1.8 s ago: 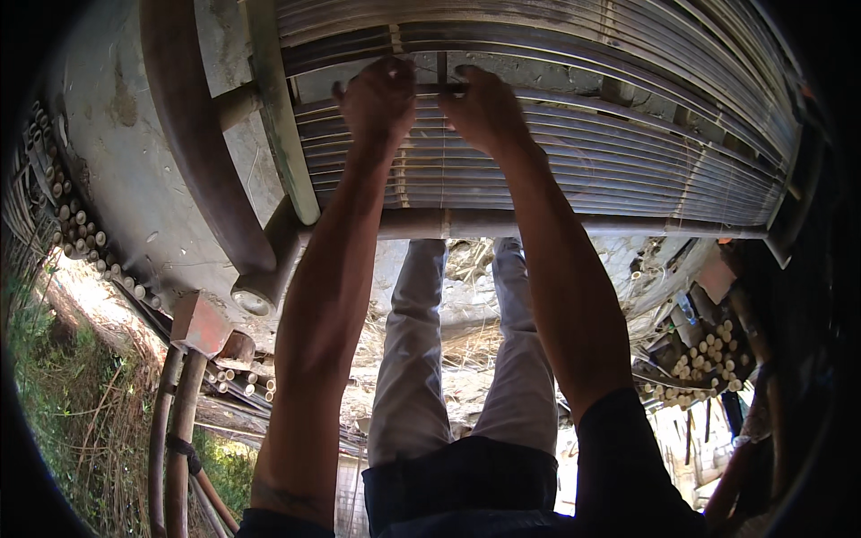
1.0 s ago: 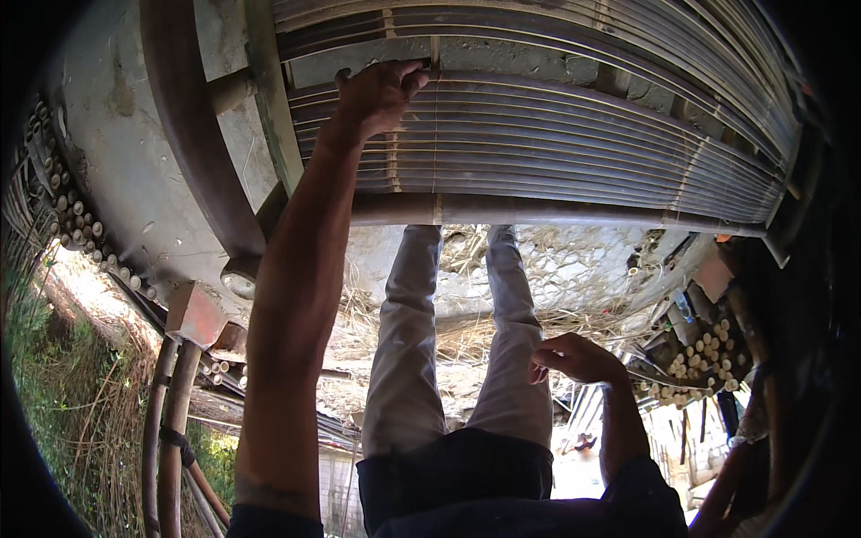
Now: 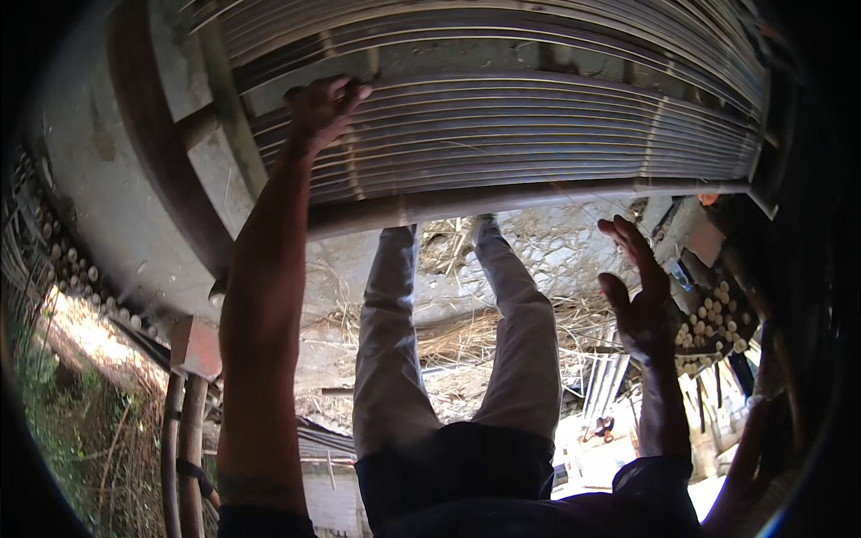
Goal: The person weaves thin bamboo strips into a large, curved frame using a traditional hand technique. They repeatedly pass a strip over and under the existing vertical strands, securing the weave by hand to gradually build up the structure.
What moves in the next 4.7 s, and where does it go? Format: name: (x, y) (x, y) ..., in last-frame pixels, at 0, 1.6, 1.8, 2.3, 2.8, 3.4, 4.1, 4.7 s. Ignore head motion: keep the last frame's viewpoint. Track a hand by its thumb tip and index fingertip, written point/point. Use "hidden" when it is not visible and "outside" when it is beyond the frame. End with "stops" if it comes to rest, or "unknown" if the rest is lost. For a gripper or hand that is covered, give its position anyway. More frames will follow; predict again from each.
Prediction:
thin copper binding wire: hidden hidden (619, 143) (654, 121) (641, 129) (608, 149) (646, 142) (633, 144)
left hand: (370, 89)/(354, 85) (608, 97)/(589, 86) (610, 85)/(599, 74) (644, 102)/(634, 99) (626, 78)/(610, 68) (615, 86)/(593, 69) (608, 89)/(581, 79) (611, 88)/(585, 83)
right hand: (606, 265)/(615, 226) (623, 81)/(620, 88) (604, 78)/(597, 90) (683, 93)/(667, 76) (653, 164)/(665, 142) (645, 340)/(647, 348) (790, 270)/(786, 263) (653, 192)/(670, 178)

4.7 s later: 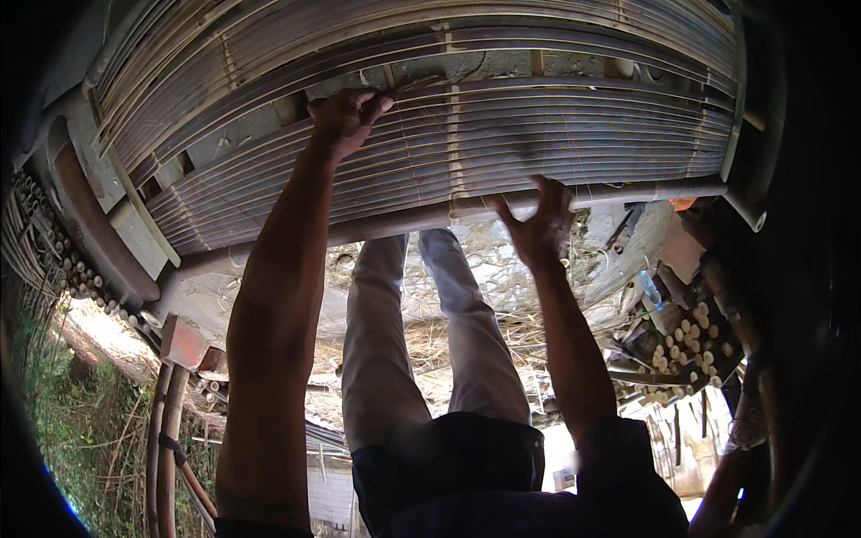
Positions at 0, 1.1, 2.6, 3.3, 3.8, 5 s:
thin copper binding wire: (451, 155) (405, 164) (517, 122) (509, 77) (525, 148) (533, 137)
left hand: (392, 100)/(379, 101) (386, 98)/(373, 92) (503, 84)/(485, 79) (491, 66)/(488, 68) (520, 79)/(511, 54) (521, 84)/(504, 86)
right hand: (504, 208)/(537, 186) (501, 208)/(505, 203) (573, 89)/(575, 89) (536, 87)/(540, 80) (624, 255)/(631, 247) (552, 196)/(545, 187)

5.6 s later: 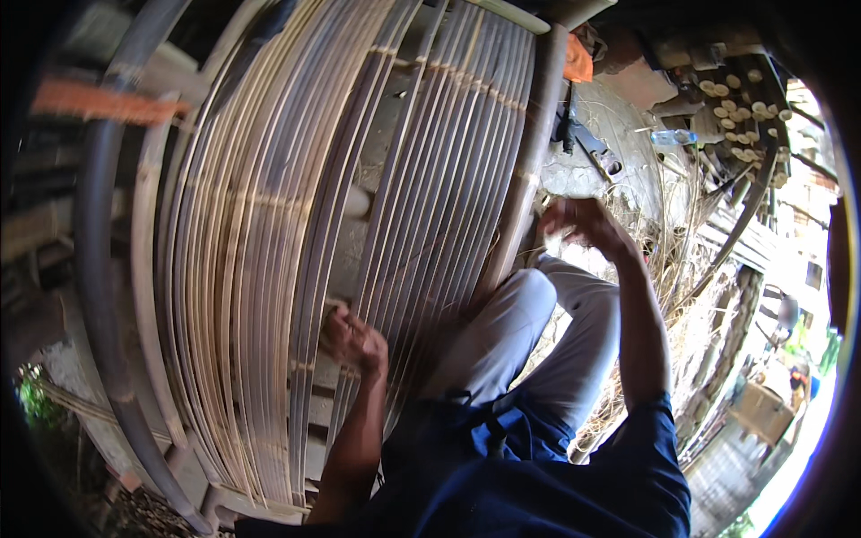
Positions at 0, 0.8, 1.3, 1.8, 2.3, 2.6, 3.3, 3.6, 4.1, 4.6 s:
thin copper binding wire: hidden hidden (465, 97) (459, 90) (457, 83) (495, 55) (463, 100) (475, 103) (510, 139) (502, 151)
left hand: (346, 308)/(345, 314) (350, 301)/(349, 315) (419, 136)/(389, 121) (419, 95)/(407, 124) (421, 94)/(416, 120) (402, 95)/(399, 105) (405, 94)/(402, 98) (424, 67)/(402, 62) (420, 93)/(418, 108) (419, 92)/(409, 115)
right hand: (563, 210)/(543, 225) (726, 148)/(726, 148) (421, 52)/(414, 46) (437, 33)/(434, 27) (438, 18)/(438, 20) (422, 68)/(430, 71) (428, 51)/(412, 44) (507, 62)/(500, 47) (658, 221)/(663, 221) (609, 64)/(615, 67)

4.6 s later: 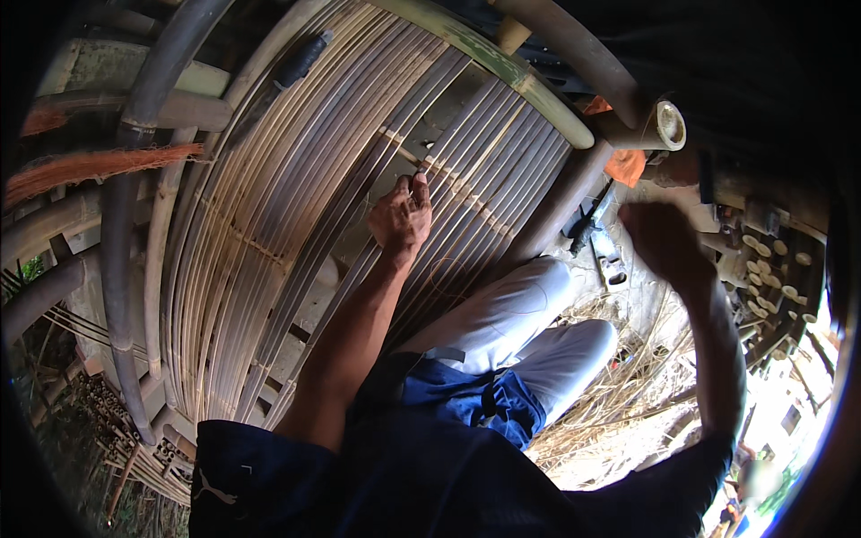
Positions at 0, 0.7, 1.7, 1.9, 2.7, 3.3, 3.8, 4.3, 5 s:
thin copper binding wire: (464, 276) (477, 257) (496, 271) (456, 272) (449, 258) (453, 209) (442, 260) (458, 258) (501, 186)
left hand: (420, 176)/(409, 189) (399, 188)/(395, 160) (410, 170)/(400, 182) (415, 174)/(403, 185) (417, 174)/(406, 184) (411, 174)/(401, 190) (404, 164)/(404, 166) (403, 165)/(400, 167) (417, 166)/(410, 171)
right hand: (621, 223)/(629, 225) (665, 307)/(655, 300) (670, 300)/(666, 292) (593, 158)/(590, 148) (439, 115)/(441, 117) (477, 110)/(478, 115) (389, 165)/(406, 181) (714, 184)/(717, 165) (412, 148)/(421, 148)

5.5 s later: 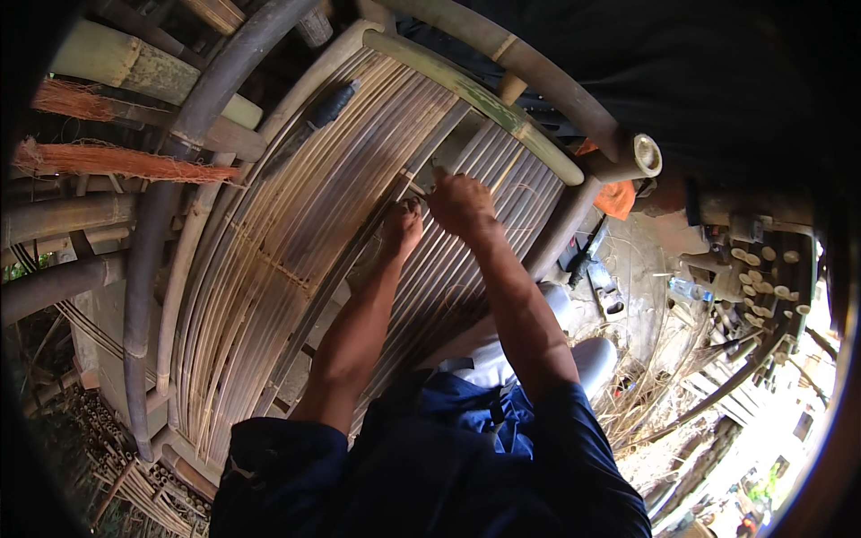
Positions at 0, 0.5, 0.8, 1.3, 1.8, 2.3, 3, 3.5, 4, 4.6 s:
thin copper binding wire: hidden hidden hidden hidden hidden (459, 308) (415, 377) (406, 359) (369, 358) (347, 353)
thin copper binding wire: (451, 249) (486, 241) (492, 274) (475, 304) (496, 263) hidden hidden hidden hidden hidden
left hand: (420, 204)/(418, 204) (417, 202)/(408, 199) (440, 203)/(431, 207) (434, 209)/(428, 218) (437, 218)/(422, 207) (403, 266)/(384, 258) (346, 309)/(340, 293) (333, 352)/(333, 354) stops
right hand: (446, 190)/(447, 181) (531, 230)/(537, 216) (586, 337)/(589, 341) (591, 226)/(585, 226) (647, 293)/(636, 264) (533, 307)/(538, 285) (378, 361)/(382, 352) (354, 360)/(365, 351) (441, 311)/(438, 288) (347, 327)/(352, 327)

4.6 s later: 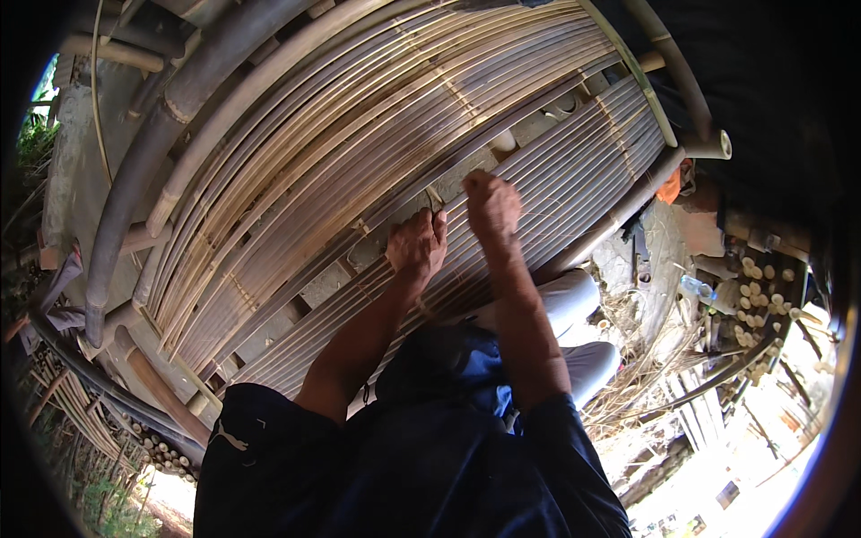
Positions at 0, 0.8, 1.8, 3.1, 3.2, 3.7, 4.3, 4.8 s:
thin copper binding wire: (457, 215) (442, 247) (546, 239) (502, 252) (496, 252) (521, 216) (532, 224) (527, 230)
left hand: (441, 213)/(430, 225) (422, 202)/(424, 207) (445, 214)/(422, 202) (443, 217)/(433, 230) (446, 217)/(435, 230) (440, 214)/(427, 226) (443, 205)/(429, 213) (361, 260)/(362, 247)
right hand: (474, 181)/(474, 186) (442, 215)/(447, 209) (729, 288)/(712, 241) (563, 312)/(561, 302) (586, 285)/(584, 283) (655, 247)/(664, 226) (412, 297)/(419, 294) (426, 284)/(439, 290)

